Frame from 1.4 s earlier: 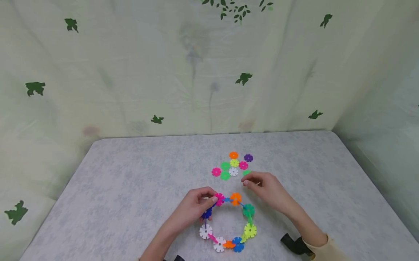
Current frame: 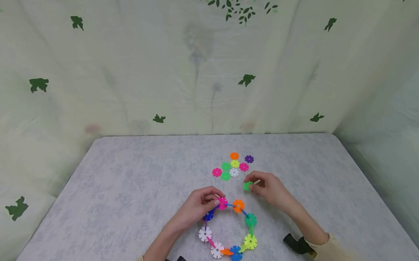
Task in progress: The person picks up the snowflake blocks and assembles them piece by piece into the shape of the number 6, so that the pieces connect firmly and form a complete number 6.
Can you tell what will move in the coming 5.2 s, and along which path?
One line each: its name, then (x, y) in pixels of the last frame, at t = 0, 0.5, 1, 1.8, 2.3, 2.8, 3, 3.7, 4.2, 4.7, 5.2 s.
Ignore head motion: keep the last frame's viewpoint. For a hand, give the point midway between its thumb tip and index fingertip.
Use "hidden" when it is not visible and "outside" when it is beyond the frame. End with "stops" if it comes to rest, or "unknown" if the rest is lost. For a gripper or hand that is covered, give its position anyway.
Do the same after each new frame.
green snowflake block: (247, 186) (235, 195) (228, 199) (225, 199) (226, 199) (226, 200) (226, 200) (226, 198) (225, 198) (226, 200) (226, 202)
pink snowflake block: (244, 167) (244, 167) (244, 167) (244, 167) (244, 167) (244, 168) (246, 169) (245, 176) (234, 191) (233, 192) (231, 196)
right hand: (241, 185) (231, 193) (224, 199) (226, 193) (239, 168) (239, 169) (239, 169) (238, 174) (228, 189) (227, 191) (226, 195)

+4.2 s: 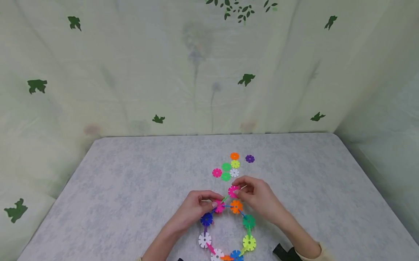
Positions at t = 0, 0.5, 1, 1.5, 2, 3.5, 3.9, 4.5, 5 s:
multicolored snowflake block ring: (227, 232) (227, 232) (228, 235) (228, 237) (225, 240) (225, 239) (225, 239) stops
green snowflake block: (225, 199) (226, 201) (225, 203) (222, 205) (216, 210) (216, 208) (216, 209) stops
pink snowflake block: (234, 191) (232, 193) (231, 197) (227, 197) (221, 202) (219, 199) (220, 201) (221, 201) (223, 204)
purple snowflake block: (249, 159) (249, 159) (249, 159) (249, 159) (249, 159) (250, 162) (250, 167) (238, 187) (229, 196)
right hand: (228, 190) (227, 191) (226, 195) (222, 194) (222, 193) (245, 161) (244, 166) (232, 185) (225, 196)

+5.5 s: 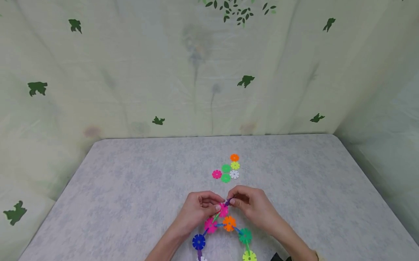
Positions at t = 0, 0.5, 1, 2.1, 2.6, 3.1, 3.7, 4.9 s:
pink snowflake block: (223, 210) (222, 208) (220, 206) (220, 208) (220, 208) (220, 209) (217, 210) (215, 207)
purple snowflake block: (227, 202) (226, 201) (224, 198) (224, 200) (224, 198) (224, 201) (221, 202) (219, 199)
white snowflake block: (234, 175) (234, 175) (234, 175) (237, 180) (235, 189) (229, 193) (226, 195) (223, 192)
left hand: (217, 204) (216, 203) (214, 201) (214, 202) (216, 202) (215, 204) (214, 204) (210, 198)
right hand: (222, 202) (222, 200) (229, 183) (231, 180) (229, 188) (223, 191) (220, 192) (232, 164)

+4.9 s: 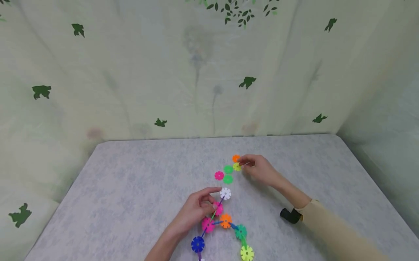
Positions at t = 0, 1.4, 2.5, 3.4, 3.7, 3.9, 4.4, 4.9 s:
orange snowflake block: (236, 158) (243, 164) (238, 192) (235, 192) (234, 192) (234, 193) (232, 194) (230, 194)
right hand: (235, 165) (236, 163) (233, 191) (231, 194) (231, 191) (232, 186) (236, 166) (233, 170)

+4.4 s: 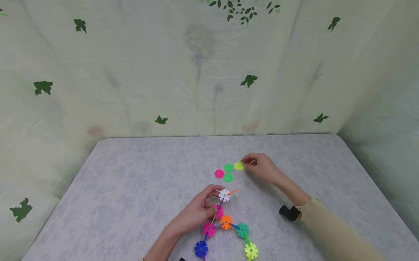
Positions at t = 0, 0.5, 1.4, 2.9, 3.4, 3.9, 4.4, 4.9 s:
green snowflake block: (213, 220) (213, 221) (213, 218) (215, 218) (210, 223) (212, 228) stops
pink snowflake block: (219, 212) (218, 213) (218, 210) (220, 210) (213, 214) (214, 218) stops
purple snowflake block: (221, 204) (220, 204) (220, 201) (221, 201) (215, 205) (214, 208) stops
white snowflake block: (224, 195) (223, 196) (223, 194) (225, 193) (218, 196) (216, 199) stops
orange snowflake block: (232, 192) (230, 192) (230, 189) (231, 191) (225, 193) (223, 194) stops
yellow snowflake block: (239, 166) (240, 168) (243, 180) (240, 190) (232, 188) (229, 189) stops
green snowflake block: (228, 167) (228, 167) (228, 167) (228, 167) (228, 167) (228, 167) (230, 169) (236, 175)
right hand: (236, 165) (233, 168) (236, 179) (232, 187) (230, 183) (224, 167) (226, 169) (232, 174)

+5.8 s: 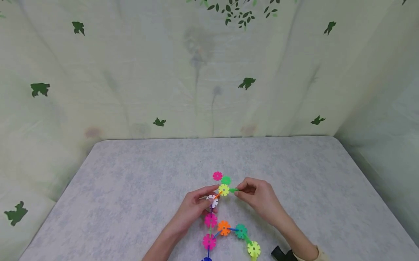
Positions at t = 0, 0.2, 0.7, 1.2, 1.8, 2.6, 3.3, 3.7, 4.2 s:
green snowflake block: (226, 181) (226, 181) (226, 181) (226, 181) (226, 181) (226, 181) (230, 182) (237, 186) (240, 191)
right hand: (230, 193) (230, 194) (229, 194) (229, 194) (228, 191) (223, 178) (224, 182) (230, 184) (233, 189)

